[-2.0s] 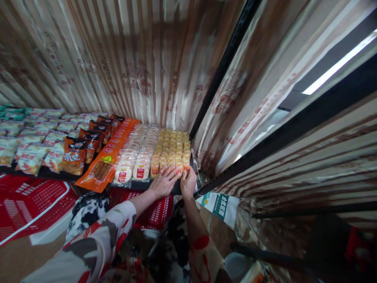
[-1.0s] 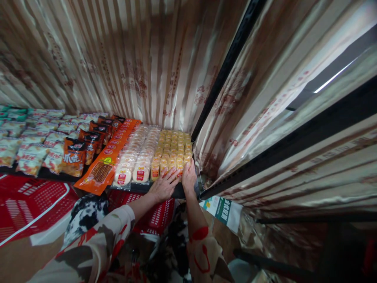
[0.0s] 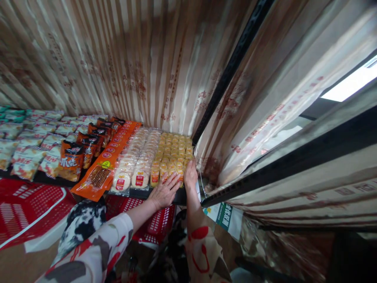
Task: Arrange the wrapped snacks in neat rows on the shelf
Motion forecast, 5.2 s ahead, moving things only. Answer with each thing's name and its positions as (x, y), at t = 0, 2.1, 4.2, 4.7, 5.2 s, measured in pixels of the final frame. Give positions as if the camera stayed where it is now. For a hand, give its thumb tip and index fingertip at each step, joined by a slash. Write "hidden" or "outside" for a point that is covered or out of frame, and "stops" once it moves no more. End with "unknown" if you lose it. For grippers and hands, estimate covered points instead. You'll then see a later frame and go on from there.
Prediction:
left hand: (176, 194)/(181, 183) (185, 185)/(189, 174) stops

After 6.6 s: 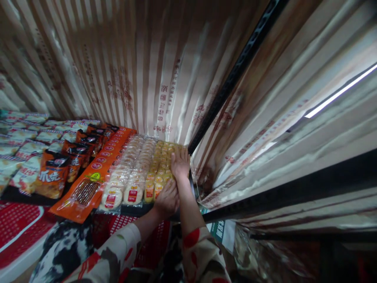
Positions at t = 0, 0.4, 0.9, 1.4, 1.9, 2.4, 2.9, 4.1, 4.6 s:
left hand: (179, 199)/(184, 190) (180, 198)/(184, 188) (180, 199)/(184, 188) (180, 198)/(183, 187) (164, 207)/(168, 192) (160, 207)/(164, 193) (161, 212)/(167, 199) (139, 219)/(139, 201) (113, 210)/(114, 194)
right hand: (174, 156)/(177, 149) (183, 162)/(184, 157) (190, 167)/(190, 161) (190, 177)/(187, 169) (190, 180)/(191, 172) (188, 181)/(192, 174) (177, 190)/(189, 182) (169, 206)/(177, 191) (123, 215)/(128, 198)

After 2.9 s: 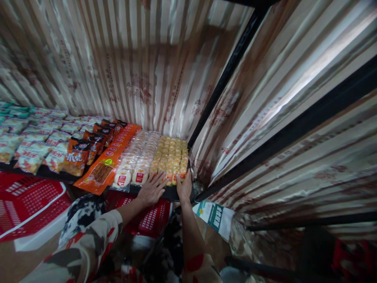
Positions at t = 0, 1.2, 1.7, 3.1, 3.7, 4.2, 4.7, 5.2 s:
left hand: (164, 191)/(169, 180) (146, 194)/(146, 179) (125, 187)/(126, 174) (134, 181)/(137, 170) (134, 178)/(138, 167) (133, 174)/(135, 162) stops
right hand: (178, 174)/(188, 169) (171, 183)/(178, 174) (134, 190)/(137, 178) (136, 191)/(137, 179) (131, 166)/(131, 155) (130, 158)/(131, 149) (132, 151)/(134, 146) (132, 147)/(134, 143)

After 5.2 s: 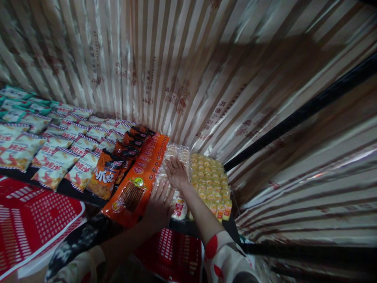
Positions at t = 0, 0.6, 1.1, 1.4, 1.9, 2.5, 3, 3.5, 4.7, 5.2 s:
left hand: (174, 205)/(175, 189) (174, 206)/(174, 189) (173, 204)/(174, 187) (174, 204)/(175, 187) (174, 204)/(175, 187) (177, 206)/(178, 188) (174, 206)/(177, 190) (172, 200)/(174, 183) (160, 185)/(157, 171) (171, 202)/(170, 183)
right hand: (166, 167)/(166, 160) (166, 164)/(166, 157) (167, 164)/(168, 156) (168, 162)/(170, 155) (169, 160)/(171, 153) (170, 159)/(172, 152) (170, 159)/(172, 151) (169, 157)/(170, 150) (159, 146)/(159, 145) (181, 170)/(180, 163)

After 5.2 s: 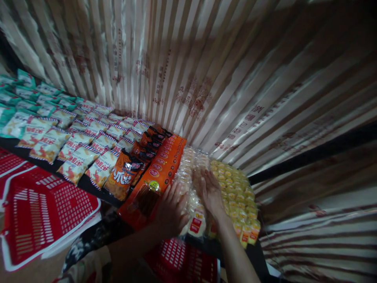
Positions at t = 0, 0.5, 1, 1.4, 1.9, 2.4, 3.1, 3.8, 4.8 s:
left hand: (189, 215)/(189, 193) (191, 218)/(191, 197) (184, 228)/(188, 210) (185, 229)/(188, 210) (190, 233)/(191, 213) (191, 234)/(192, 211) (190, 235)/(192, 212) (140, 206)/(143, 192) (136, 224)/(143, 206)
right hand: (202, 180)/(199, 171) (201, 192)/(201, 180) (186, 224)/(189, 205) (188, 225)/(192, 207) (188, 195)/(189, 180) (182, 179)/(182, 169) (184, 184)/(184, 173) (143, 229)/(149, 208) (154, 232)/(164, 212)

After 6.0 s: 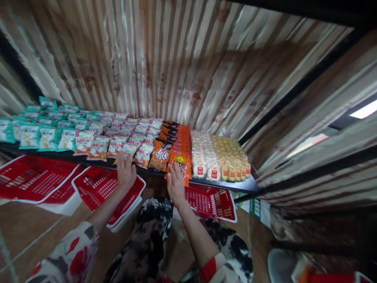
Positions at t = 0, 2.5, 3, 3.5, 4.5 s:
round white rice cracker in clear wrapper with red label: hidden hidden hidden (203, 205) (206, 186)
left hand: (133, 165)/(131, 155) (196, 199)/(193, 202) (195, 202)/(196, 202) (199, 201)/(199, 204) (202, 185)/(201, 184)

